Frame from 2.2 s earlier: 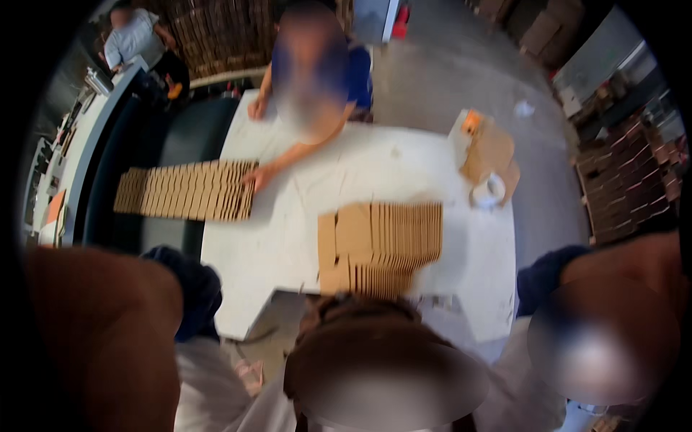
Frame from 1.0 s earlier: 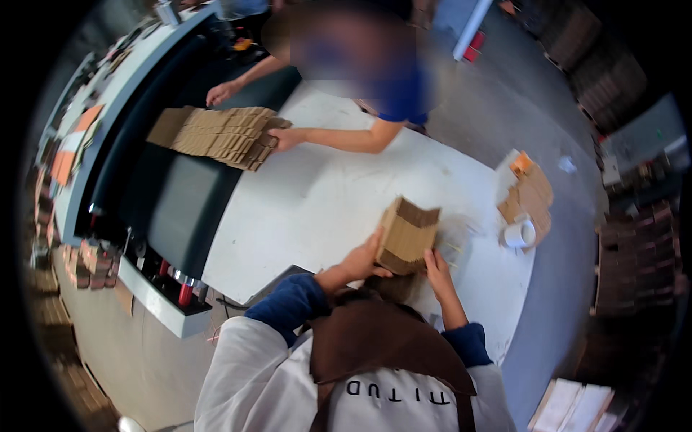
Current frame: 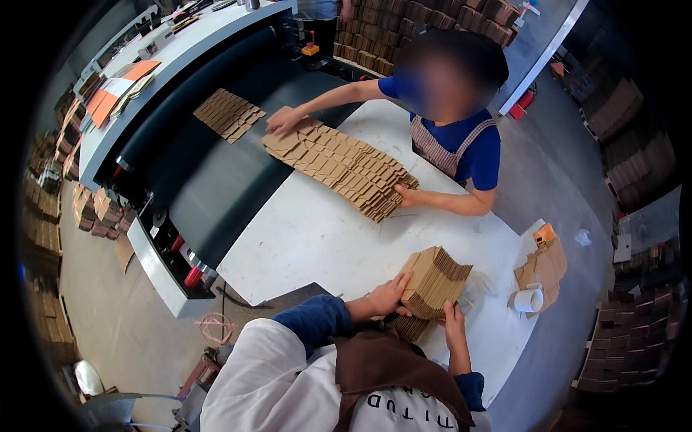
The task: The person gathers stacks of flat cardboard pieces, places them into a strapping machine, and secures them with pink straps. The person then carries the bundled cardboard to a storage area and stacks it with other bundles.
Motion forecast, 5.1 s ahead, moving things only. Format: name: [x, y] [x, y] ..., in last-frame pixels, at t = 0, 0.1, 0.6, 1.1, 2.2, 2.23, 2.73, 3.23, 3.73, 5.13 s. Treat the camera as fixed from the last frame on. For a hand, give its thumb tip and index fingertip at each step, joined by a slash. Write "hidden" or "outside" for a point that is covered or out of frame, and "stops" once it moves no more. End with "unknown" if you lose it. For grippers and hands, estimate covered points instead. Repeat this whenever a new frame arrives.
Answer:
stack of flat cardboard pieces: [432, 287] [433, 288] [431, 289] [430, 289] [429, 289] [429, 289] [427, 289] [428, 290] [417, 284] [260, 340]
left hand: [409, 315]/[408, 271] [409, 315]/[408, 272] [408, 315]/[408, 271] [407, 315]/[407, 271] [406, 315]/[407, 271] [406, 315]/[407, 271] [405, 314]/[406, 271] [406, 314]/[407, 269] [367, 298]/[366, 259] [269, 395]/[228, 379]
right hand: [449, 302]/[447, 297] [449, 302]/[447, 297] [447, 302]/[446, 298] [446, 302]/[446, 297] [446, 303]/[445, 296] [446, 303]/[445, 296] [446, 303]/[446, 297] [446, 304]/[446, 297] [446, 303]/[444, 298] [262, 301]/[262, 297]

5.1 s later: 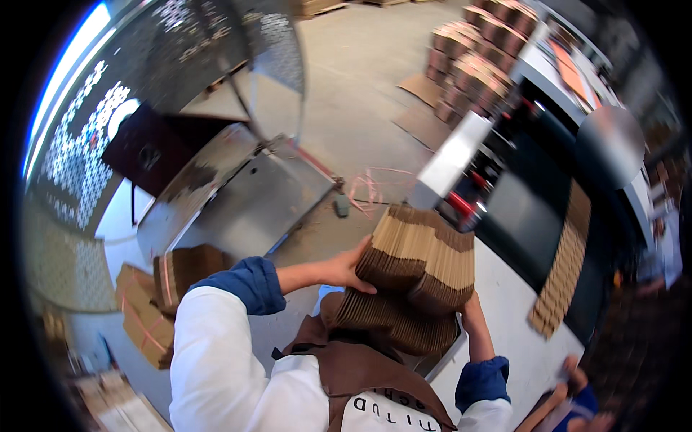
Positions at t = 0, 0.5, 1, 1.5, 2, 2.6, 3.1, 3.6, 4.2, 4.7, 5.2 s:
stack of flat cardboard pieces: [411, 275] [281, 218] [269, 210] [248, 168] [253, 173] [254, 170] [247, 162] [244, 155] stops
left hand: [371, 292]/[374, 238] [251, 220]/[260, 236] [252, 216]/[262, 233] [261, 208]/[236, 203] [265, 205]/[243, 210] [264, 203]/[239, 202] [253, 197]/[234, 197] [245, 189]/[228, 188] [247, 193]/[229, 191] [245, 184]/[225, 183] [245, 180]/[225, 180]
right hand: [458, 285]/[452, 279] [318, 177]/[327, 191] [299, 180]/[319, 193] [282, 148]/[283, 150] [292, 186]/[296, 171] [298, 182]/[301, 164] [288, 176]/[290, 162] [283, 174]/[287, 158] [287, 174]/[290, 159] stops

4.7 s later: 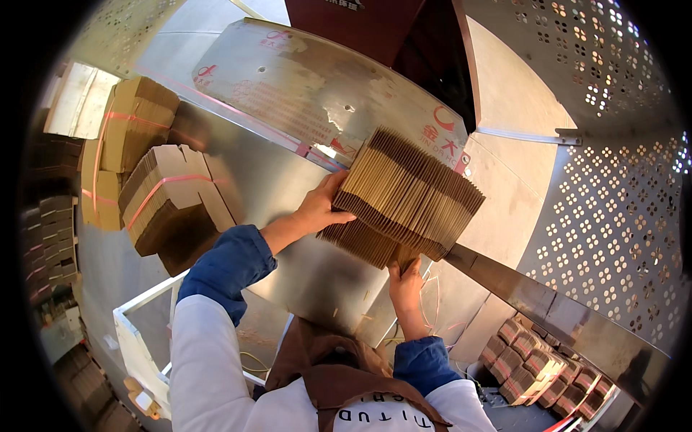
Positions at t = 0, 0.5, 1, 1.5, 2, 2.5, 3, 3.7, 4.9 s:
stack of flat cardboard pieces: [402, 200] [403, 199] [407, 197] [407, 196] [407, 197] [357, 245] [336, 274] [374, 267] [374, 267]
cardboard bundle with pink strap: [178, 205] [178, 205] [178, 205] [178, 205] [178, 205] [178, 205] [178, 205] [178, 205] [246, 232]
left hand: [353, 217]/[348, 172] [359, 215]/[354, 169] [359, 212]/[354, 166] [364, 215]/[359, 170] [366, 215]/[359, 169] [312, 252]/[315, 227] [302, 224]/[303, 217] [177, 257]/[167, 247] [208, 202]/[200, 179]
right hand: [394, 264]/[419, 254] [397, 262]/[422, 250] [394, 262]/[419, 252] [396, 260]/[418, 252] [394, 259]/[414, 254] [360, 323]/[398, 301] [387, 283]/[399, 271] [325, 257]/[346, 226] [372, 260]/[409, 241]

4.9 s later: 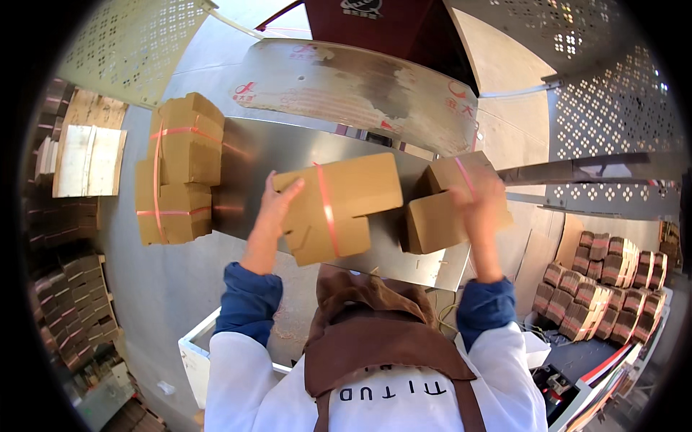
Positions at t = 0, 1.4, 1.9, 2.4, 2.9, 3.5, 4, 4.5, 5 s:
stack of flat cardboard pieces: [452, 203] [440, 215] [438, 171] [450, 161] [460, 152] [462, 159] [464, 156] stops
cardboard bundle with pink strap: [333, 207] [360, 186] [362, 131] [379, 117] [383, 119] [384, 119] [387, 118] [390, 119] [389, 113]
left hand: [302, 182]/[278, 171] [311, 172]/[324, 176] [322, 136]/[325, 137] [344, 112]/[343, 117] [347, 115]/[346, 120] [340, 105]/[351, 114] [340, 109]/[349, 115] [342, 110]/[355, 113] [343, 106]/[356, 111]
right hand: [450, 195]/[473, 172] [472, 246]/[476, 240] [470, 204]/[471, 207] [480, 197]/[478, 198] [463, 154]/[477, 132] [432, 154]/[434, 134] [427, 153]/[429, 136] [426, 153]/[429, 136] [423, 149]/[426, 132]

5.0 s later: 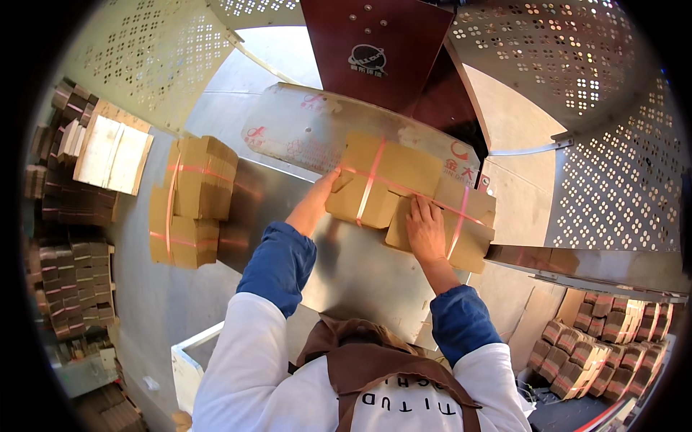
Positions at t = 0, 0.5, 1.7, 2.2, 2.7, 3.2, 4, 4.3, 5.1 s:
stack of flat cardboard pieces: [448, 224] [449, 224] [432, 255] [409, 234] [449, 220] [449, 223] [449, 223] [449, 223] [451, 214]
cardboard bundle with pink strap: [378, 180] [387, 186] [347, 271] [366, 309] [414, 290] [416, 295] [416, 295] [416, 295] [421, 290]
double cardboard bundle with crossed pink straps: [192, 200] [192, 200] [192, 200] [192, 200] [192, 200] [192, 200] [287, 218] [343, 235] [349, 226]
left hand: [339, 168]/[352, 173] [345, 173]/[348, 179] [347, 220]/[349, 231] [325, 268]/[343, 271] [392, 254]/[394, 255] [183, 210]/[167, 200] [255, 209]/[262, 205] [311, 222]/[314, 216] [323, 185]/[334, 183]
right hand: [410, 217]/[415, 200] [416, 225]/[422, 205] [393, 296]/[406, 293] [418, 291]/[429, 278] [460, 278]/[462, 272] [312, 262]/[330, 241] [316, 233]/[339, 222] [395, 289]/[413, 271] [475, 264]/[465, 262]

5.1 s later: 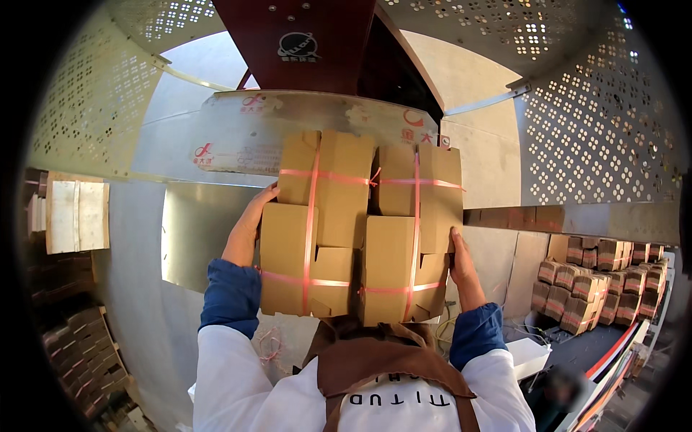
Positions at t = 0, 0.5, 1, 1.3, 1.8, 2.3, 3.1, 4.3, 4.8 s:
stack of flat cardboard pieces: [419, 186] [419, 182] [419, 184] [419, 185] [419, 182] [418, 183] [345, 168] [296, 264] [304, 260]
cardboard bundle with pink strap: [407, 270] [405, 267] [406, 268] [407, 270] [405, 268] [401, 268] [388, 246] [310, 179] [326, 173]
double cardboard bundle with crossed pink straps: [317, 224] [315, 222] [317, 221] [317, 221] [317, 220] [317, 221] [289, 259] [390, 235] [408, 236]
left hand: [279, 189]/[291, 182] [280, 188]/[288, 180] [283, 186]/[289, 179] [283, 186]/[289, 178] [283, 183]/[289, 177] [283, 183]/[292, 178] [243, 259]/[262, 254] [261, 211]/[261, 208] [293, 180]/[292, 178]
right hand: [456, 230]/[445, 229] [456, 226]/[448, 224] [455, 226]/[452, 226] [454, 225]/[449, 224] [453, 224]/[448, 224] [447, 228]/[443, 226] [398, 174]/[398, 175] [435, 229]/[437, 223] [451, 232]/[449, 235]

